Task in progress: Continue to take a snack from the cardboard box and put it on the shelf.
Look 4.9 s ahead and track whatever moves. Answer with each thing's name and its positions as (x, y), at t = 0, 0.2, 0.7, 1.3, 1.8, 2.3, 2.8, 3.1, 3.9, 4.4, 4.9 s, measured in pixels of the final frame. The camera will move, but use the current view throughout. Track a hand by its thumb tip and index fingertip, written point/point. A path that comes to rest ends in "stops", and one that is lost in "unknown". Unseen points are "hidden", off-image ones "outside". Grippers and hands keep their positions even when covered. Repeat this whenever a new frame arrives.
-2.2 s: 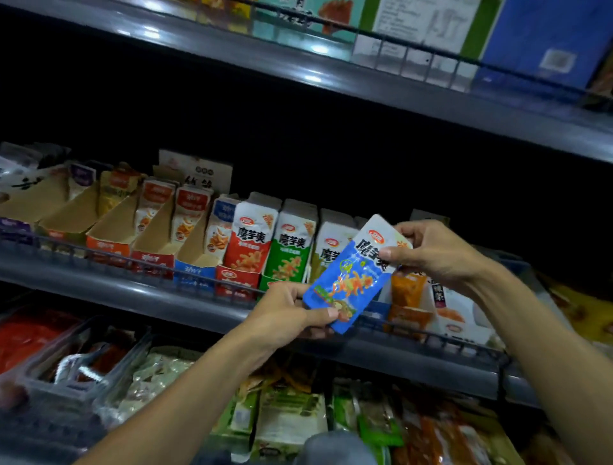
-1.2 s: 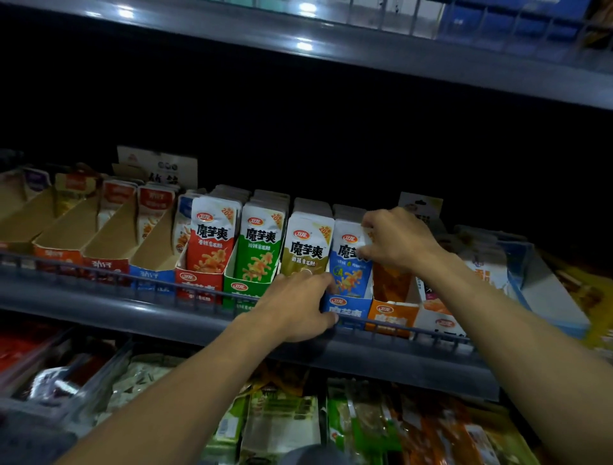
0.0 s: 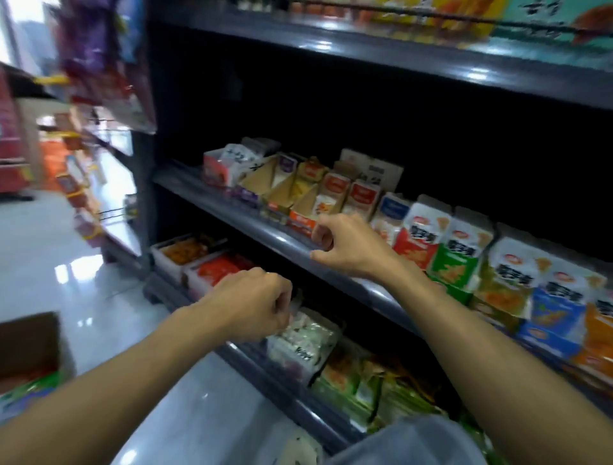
blue snack packets: hidden hidden (22, 435) (22, 435) outside outside outside outside outside outside outside
left hand: (291, 313)/(283, 307) (218, 331)/(208, 328) (28, 446)/(10, 448) outside outside outside outside outside outside outside outside
right hand: (311, 252)/(317, 246) (231, 267)/(236, 257) (52, 351)/(57, 339) outside (5, 464)/(12, 412) outside/(18, 435) outside/(7, 442) outside/(10, 453) outside outside outside

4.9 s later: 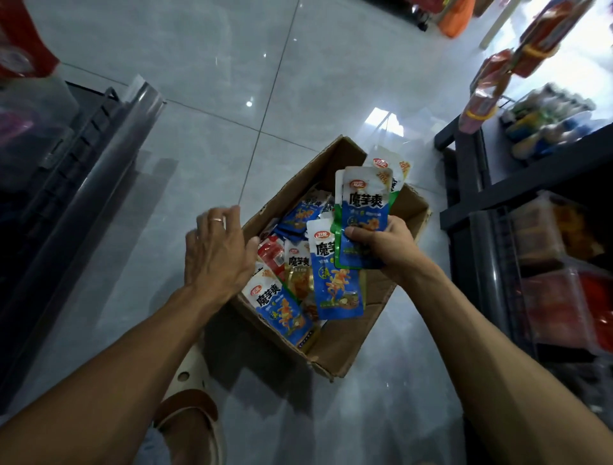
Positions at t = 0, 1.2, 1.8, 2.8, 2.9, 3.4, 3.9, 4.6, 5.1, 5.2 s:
green snack packets: (385, 182) outside outside hidden hidden hidden hidden hidden hidden hidden
left hand: (261, 234)/(243, 209) outside outside unknown
right hand: (347, 232)/(349, 224) outside unknown

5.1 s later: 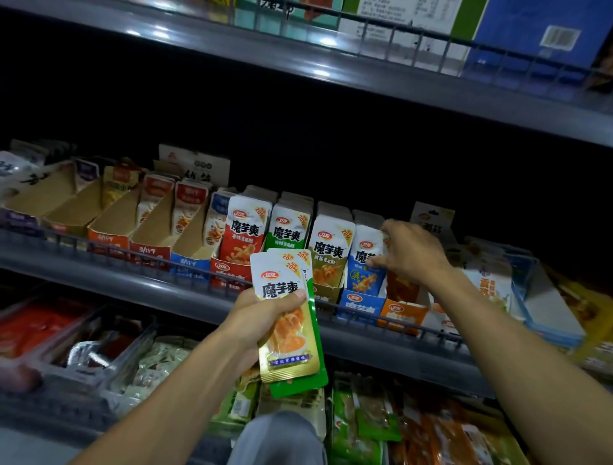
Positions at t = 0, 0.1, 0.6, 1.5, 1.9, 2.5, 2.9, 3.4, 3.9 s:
blue snack packets: (366, 261) (366, 261) (326, 262) stops
gold snack packets: (285, 316) (286, 318) (291, 310) (281, 282) (301, 305) (341, 239) (320, 253) (294, 257) (294, 257)
green snack packets: (306, 382) (305, 384) (296, 360) (254, 328) (255, 339) (254, 325) (253, 326) (264, 328) (275, 317)
left hand: (306, 296)/(299, 293) (309, 297)/(298, 296) (299, 285)/(299, 286) (280, 314)/(274, 293) (284, 324)/(283, 302) (276, 308)/(272, 296) (275, 309)/(272, 297) (291, 317)/(283, 298) (265, 294)/(267, 274)
right hand: (367, 260)/(382, 231) (368, 262)/(386, 230) (288, 308)/(303, 282) (293, 272)/(329, 243) (326, 288)/(328, 276) (353, 231)/(363, 217) (325, 252)/(348, 235) (276, 259)/(303, 231) (285, 287)/(290, 245)

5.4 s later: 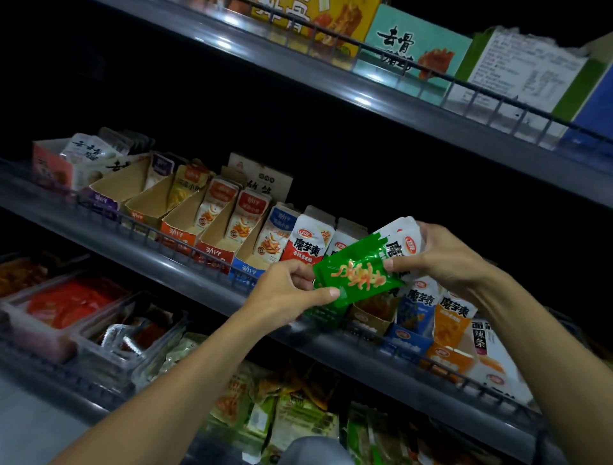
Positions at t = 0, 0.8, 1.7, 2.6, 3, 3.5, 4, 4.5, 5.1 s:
green snack packets: (367, 266) (339, 267) stops
left hand: (337, 295)/(318, 281) (329, 303)/(321, 282) (301, 295)/(291, 283) outside unknown
right hand: (382, 267)/(382, 229) (337, 272)/(345, 244) (300, 247)/(314, 221) outside outside outside outside outside outside

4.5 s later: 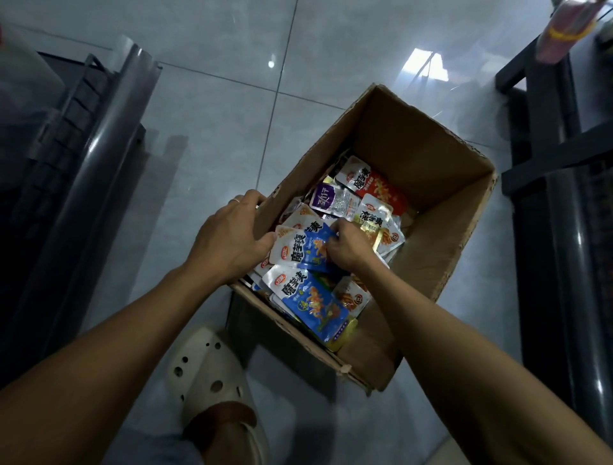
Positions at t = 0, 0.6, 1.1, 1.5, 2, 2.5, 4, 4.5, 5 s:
blue snack packets: (306, 247) (288, 275) (297, 273) (357, 232) (442, 197) (579, 237) hidden hidden hidden
gold snack packets: hidden hidden hidden (332, 296) (370, 285) (469, 361) hidden hidden hidden
bunch of assorted snack packets: hidden hidden hidden (317, 212) (369, 151) (458, 159) hidden hidden hidden
left hand: (280, 231)/(265, 203) (278, 228)/(265, 201) (276, 228)/(263, 204) (276, 227)/(261, 200) (397, 211)/(354, 190) (557, 298)/(549, 245) unknown
right hand: (325, 242)/(329, 233) (290, 286)/(299, 241) (295, 273)/(301, 275) (361, 219)/(364, 223) (442, 181)/(430, 182) (569, 206)/(562, 184) unknown

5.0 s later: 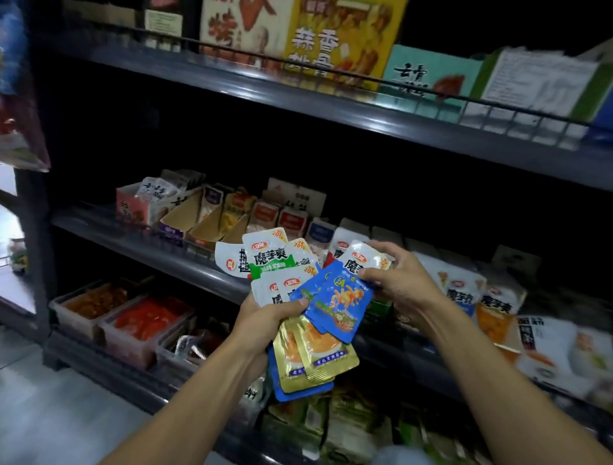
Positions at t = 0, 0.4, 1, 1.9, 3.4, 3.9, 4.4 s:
blue snack packets: (343, 290) (387, 295) (460, 324) (461, 302) (472, 298) (472, 298) hidden
gold snack packets: (308, 336) (362, 343) (412, 359) (412, 347) (405, 338) (403, 325) (435, 300)
bunch of assorted snack packets: (270, 270) (318, 274) (386, 282) (389, 282) (364, 283) (360, 283) (361, 320)
left hand: (311, 308)/(299, 287) (359, 307)/(344, 288) (421, 327)/(405, 305) (417, 323)/(403, 302) (386, 309)/(381, 297) (374, 291)/(374, 287) (361, 294)/(364, 294)
right hand: (359, 271)/(365, 251) (417, 276)/(426, 275) (477, 317)/(475, 309) (467, 307)/(472, 270) (399, 337)/(421, 294) (397, 311)/(404, 302) (436, 286)/(460, 281)

